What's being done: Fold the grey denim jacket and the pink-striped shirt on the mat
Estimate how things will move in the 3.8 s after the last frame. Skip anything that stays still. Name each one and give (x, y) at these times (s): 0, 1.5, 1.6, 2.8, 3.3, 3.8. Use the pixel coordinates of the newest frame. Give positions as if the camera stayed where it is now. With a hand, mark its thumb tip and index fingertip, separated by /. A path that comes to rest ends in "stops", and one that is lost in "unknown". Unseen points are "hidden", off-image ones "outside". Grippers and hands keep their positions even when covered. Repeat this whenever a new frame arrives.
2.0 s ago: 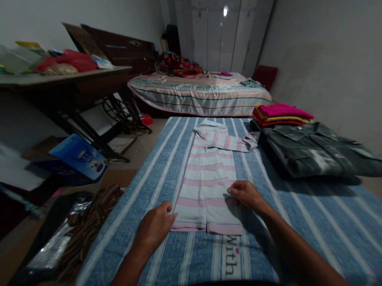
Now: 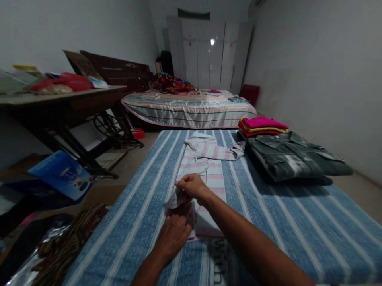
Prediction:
left hand: (192, 220)/(195, 206) (189, 233)/(195, 219) (189, 234)/(195, 219) (192, 193)/(189, 182) (199, 170)/(197, 161) (198, 171)/(198, 162)
right hand: (176, 183)/(181, 188) (220, 214)/(226, 216) (219, 216)/(226, 216) unknown

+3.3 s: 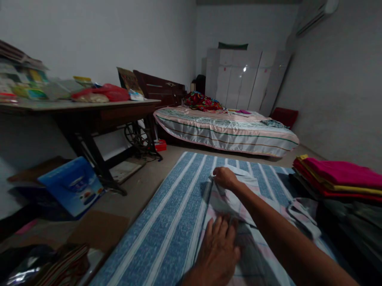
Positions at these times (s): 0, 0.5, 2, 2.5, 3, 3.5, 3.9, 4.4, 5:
pink-striped shirt: (242, 226) hidden (241, 229) (241, 228) (236, 225) (236, 223) (234, 223) (234, 219) (232, 222)
left hand: (240, 247)/(236, 220) (239, 249)/(236, 222) (238, 250)/(235, 225) (239, 242)/(230, 217) (226, 213)/(226, 209) (219, 191)/(219, 184) (218, 189)/(217, 182) (216, 187)/(216, 181) (218, 184)/(218, 182)

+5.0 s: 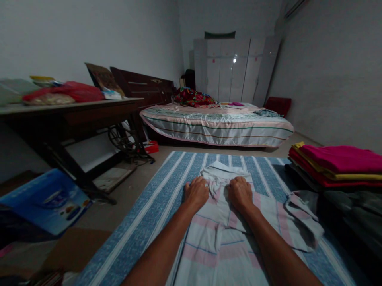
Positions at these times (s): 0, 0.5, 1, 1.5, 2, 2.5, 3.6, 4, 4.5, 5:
left hand: (207, 186)/(208, 184) (208, 182)/(209, 178) (202, 174)/(205, 168) (204, 173)/(207, 172) (206, 172)/(207, 168) (210, 171)/(207, 166) (211, 176)/(209, 173) (208, 173)/(209, 173) (210, 177)/(208, 176) (211, 180)/(209, 177)
right hand: (232, 186)/(231, 188) (236, 181)/(235, 182) (236, 183)/(234, 183) (236, 183)/(234, 183) (238, 175)/(236, 175) (236, 182)/(237, 183) (232, 188)/(234, 191) stops

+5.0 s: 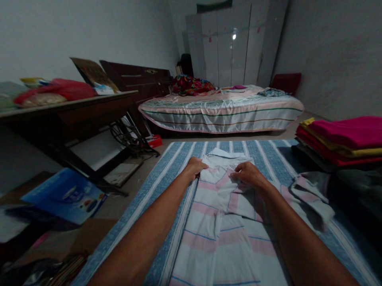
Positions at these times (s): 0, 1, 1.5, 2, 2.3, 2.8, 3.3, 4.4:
pink-striped shirt: (227, 215) (234, 215) stops
right hand: (231, 176)/(234, 177) (204, 158)/(209, 160) (203, 159)/(210, 158) (202, 159)/(206, 160) (203, 157)/(206, 158) (203, 156)/(207, 157) (205, 157)/(207, 154) (207, 157)/(205, 155)

